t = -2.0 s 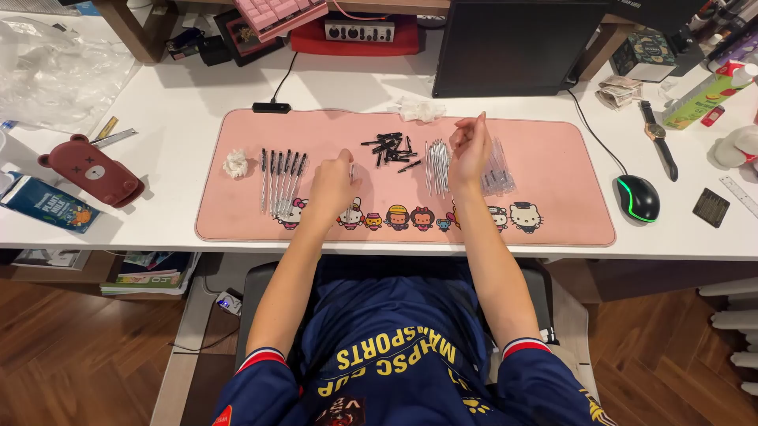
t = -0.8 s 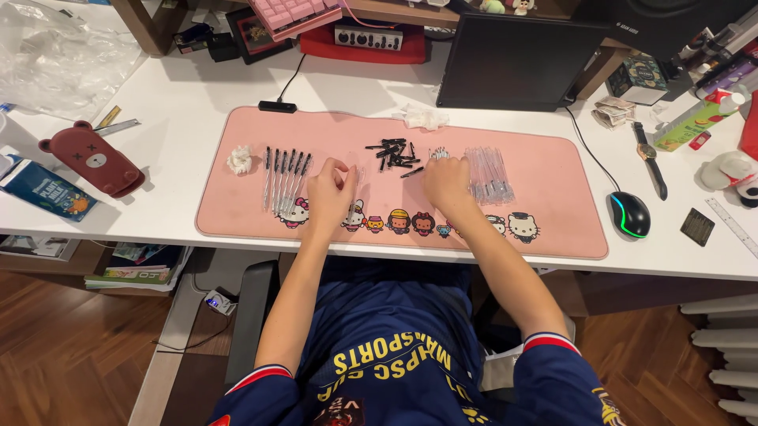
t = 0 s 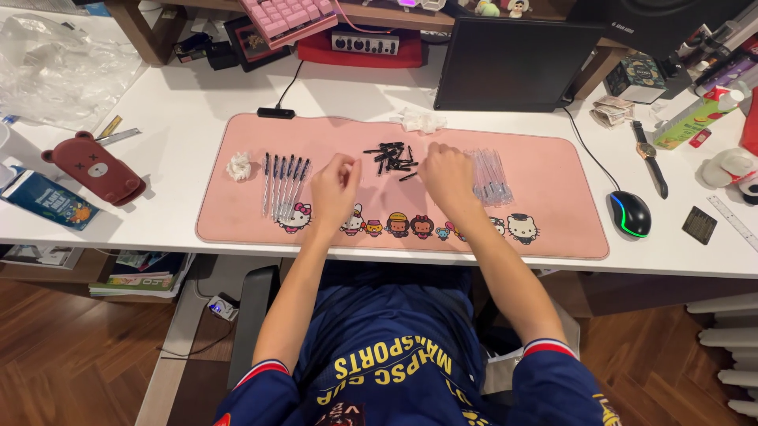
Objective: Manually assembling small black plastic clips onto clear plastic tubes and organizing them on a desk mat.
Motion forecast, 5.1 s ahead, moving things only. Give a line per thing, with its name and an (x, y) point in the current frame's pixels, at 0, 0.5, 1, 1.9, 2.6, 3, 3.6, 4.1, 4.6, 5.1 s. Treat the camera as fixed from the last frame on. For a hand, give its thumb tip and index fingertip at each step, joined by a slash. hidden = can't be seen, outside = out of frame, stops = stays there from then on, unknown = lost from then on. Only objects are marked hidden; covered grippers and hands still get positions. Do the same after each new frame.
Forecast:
thin white pen refill: (422, 166) (394, 140) (368, 135) (403, 136) (403, 144) (412, 139) (411, 143) (404, 138) (410, 130) (398, 156)
loosely crumpled white tissue: (419, 121) (419, 121) (412, 121) (410, 121) (410, 125) (421, 125) (424, 126) (452, 123) (404, 129) (394, 162)
left hand: (358, 164)/(357, 167) (395, 144)/(397, 145) (368, 133)/(370, 133) (404, 137)/(401, 135) (403, 149)/(406, 148) (404, 151)/(406, 149) (404, 154)/(406, 151) (398, 147)/(399, 146) (404, 147)/(404, 148) (396, 136)/(401, 137)
right hand: (433, 164)/(435, 162) (395, 160)/(397, 163) (421, 130)/(420, 119) (409, 131)/(407, 123) (407, 135)/(405, 143) (419, 126)/(416, 134) (424, 125)/(421, 129) (453, 120)/(447, 120) (404, 136)/(402, 140) (395, 163)/(393, 167)

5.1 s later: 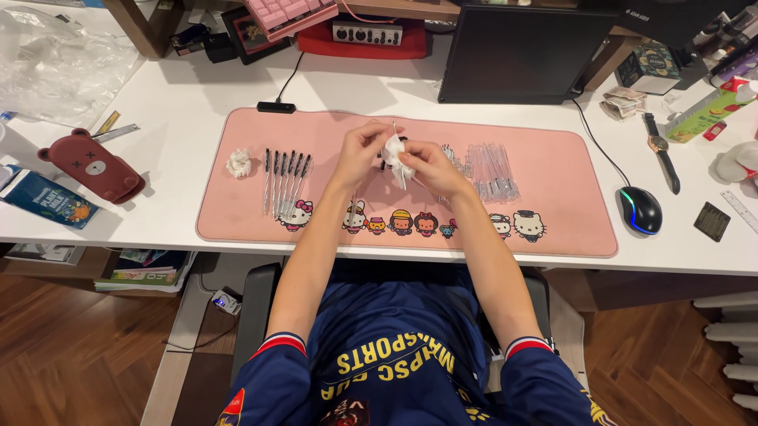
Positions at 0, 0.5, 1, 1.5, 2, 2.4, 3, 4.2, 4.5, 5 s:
thin white pen refill: (399, 151) (399, 157) (388, 141) (383, 136) (379, 133) (384, 133) (386, 132) (358, 122) (359, 121) (367, 127)
loosely crumpled white tissue: (396, 157) (397, 157) (395, 160) (395, 158) (393, 160) (394, 160) (396, 158) (403, 149) (433, 107) (416, 96)
left hand: (398, 131)/(403, 131) (398, 134)/(401, 138) (382, 122)/(387, 122) (386, 123)/(388, 123) (379, 119)/(378, 121) (388, 123)/(385, 127) (387, 123)/(392, 121) (346, 109)/(352, 107) (350, 110)/(357, 110) (358, 114)/(365, 115)
right hand: (396, 158)/(394, 162) (395, 155)/(394, 161) (397, 164)/(397, 170) (394, 161)/(391, 166) (395, 161)/(394, 167) (396, 162)/(393, 168) (398, 159)/(395, 166) (405, 149)/(403, 153) (437, 106)/(444, 102) (433, 105)/(430, 96)

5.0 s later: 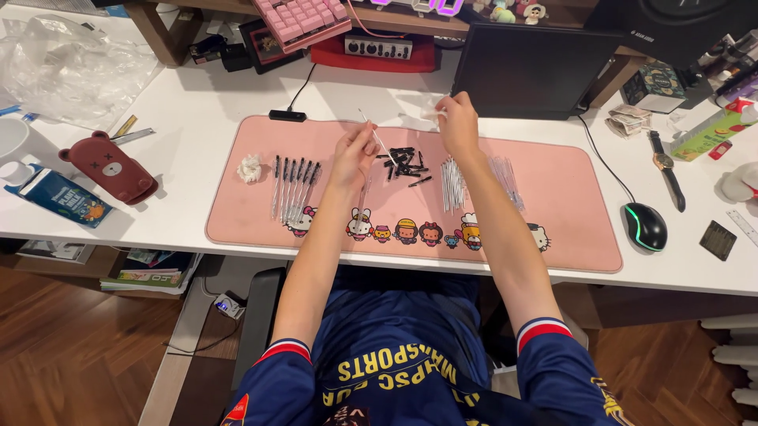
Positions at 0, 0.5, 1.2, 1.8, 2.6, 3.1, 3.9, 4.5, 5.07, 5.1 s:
clear plastic pen barrel: (365, 195) (365, 195) (365, 195) (365, 195) (375, 187) (398, 166) (407, 193) stops
thin white pen refill: (378, 137) (391, 141) (396, 137) (453, 121) (452, 132) (469, 145) (461, 149) (452, 151) (430, 161) (428, 162)
left hand: (370, 124)/(377, 126) (381, 127)/(387, 125) (383, 130)/(389, 130) (379, 142)/(378, 137) (377, 186)/(368, 190) (403, 161)/(409, 159) (408, 193)/(411, 191) stops
right hand: (442, 117)/(440, 109) (414, 143)/(407, 128) (415, 154)/(415, 145) (480, 130)/(477, 129) (483, 129)/(478, 128) (494, 131)/(494, 127) (489, 131)/(490, 126) (479, 131)/(480, 126) (450, 138)/(452, 134) (448, 139)/(448, 135)

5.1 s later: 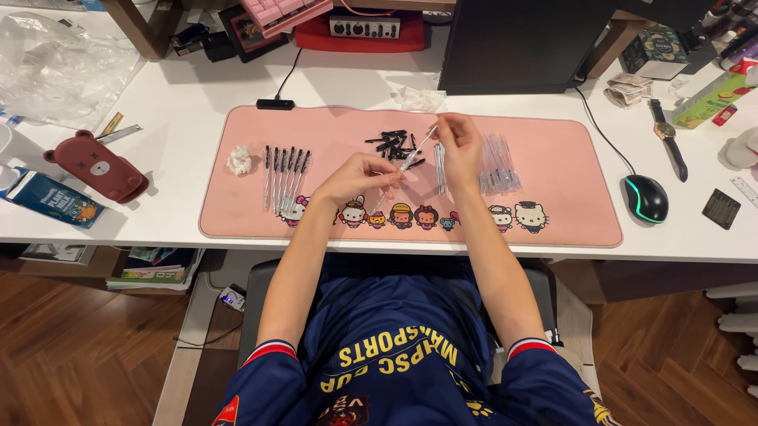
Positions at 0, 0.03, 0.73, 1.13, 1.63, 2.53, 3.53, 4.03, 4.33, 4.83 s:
clear plastic pen barrel: (394, 181) (394, 181) (391, 171) (390, 170) (391, 167) (371, 192) (369, 195) stops
thin white pen refill: (420, 144) (418, 145) (393, 167) (391, 168) (391, 167) (371, 192) (369, 195) stops
black pen cap with clip: hidden hidden hidden hidden hidden hidden (412, 154) (412, 127) (404, 128) (376, 120)
left hand: (400, 180)/(404, 178) (401, 180)/(404, 177) (397, 170)/(402, 167) (399, 169)/(402, 168) (397, 168)/(400, 162) (377, 189)/(368, 193) (381, 176)/(358, 189) (410, 148)/(405, 149) (398, 135)/(400, 135) (367, 130)/(371, 134)
right hand: (440, 120)/(441, 115) (437, 121)/(438, 117) (411, 134)/(407, 135) (409, 135)/(403, 133) (409, 136)/(401, 132) (398, 158)/(392, 157) (410, 157)/(413, 156) (415, 126)/(418, 114) (407, 126)/(411, 119) (428, 101)/(429, 87)

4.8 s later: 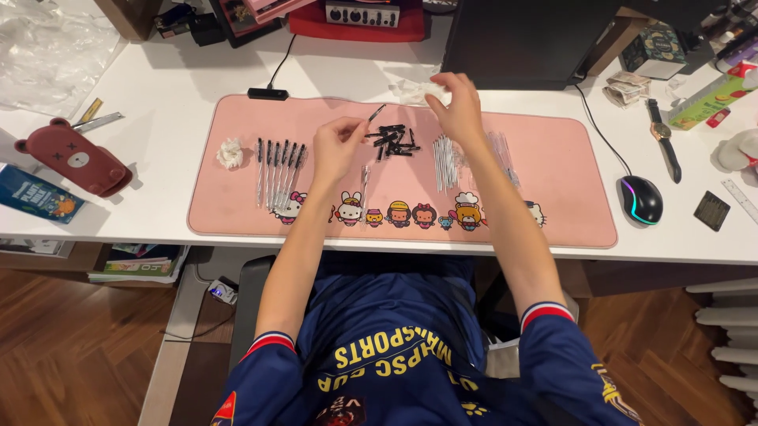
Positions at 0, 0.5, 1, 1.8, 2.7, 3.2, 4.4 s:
loosely crumpled white tissue: (418, 91) (415, 88) (412, 99) (407, 118) (415, 120) (409, 114) (399, 135)
black pen cap with clip: (375, 114) (371, 111) (392, 98) (395, 127) (398, 131) (395, 127) (394, 121)
left hand: (366, 125)/(370, 128) (364, 125)/(363, 119) (382, 107)/(384, 104) (396, 131)/(398, 132) (397, 137)/(395, 138) (392, 133)/(393, 136) (397, 137)/(387, 142)
right hand: (429, 95)/(431, 81) (424, 99)/(418, 91) (411, 105)/(409, 94) (403, 118)/(402, 120) (414, 114)/(412, 124) (409, 114)/(403, 115) (397, 128)/(391, 131)

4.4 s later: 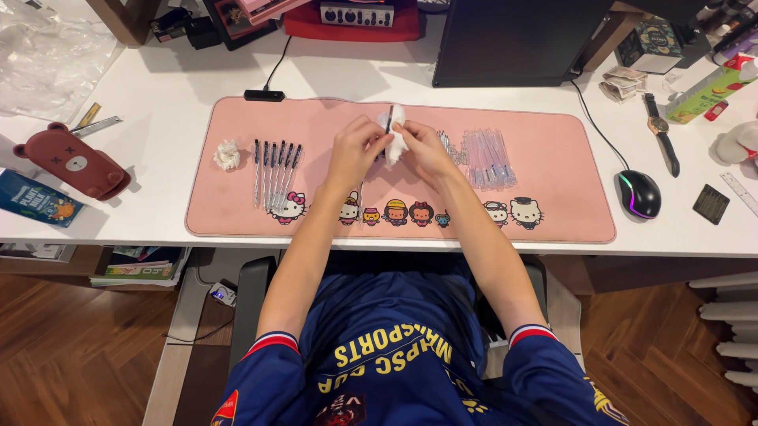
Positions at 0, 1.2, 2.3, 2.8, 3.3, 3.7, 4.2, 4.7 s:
loosely crumpled white tissue: (394, 134) (395, 159) (396, 142) (403, 127) (403, 125) (404, 118) stops
left hand: (393, 135)/(383, 141) (386, 135)/(386, 129) (382, 128)/(381, 127) (383, 127)/(384, 121) (376, 122)/(379, 133) (378, 124)/(380, 131) (381, 131)/(381, 128) (381, 122)/(381, 118)
right hand: (394, 126)/(388, 130) (384, 158)/(382, 154) (390, 141)/(387, 137) (395, 125)/(393, 121) (394, 132)/(403, 133) (395, 126)/(402, 127) (398, 128)/(407, 127) (404, 118)/(404, 111)

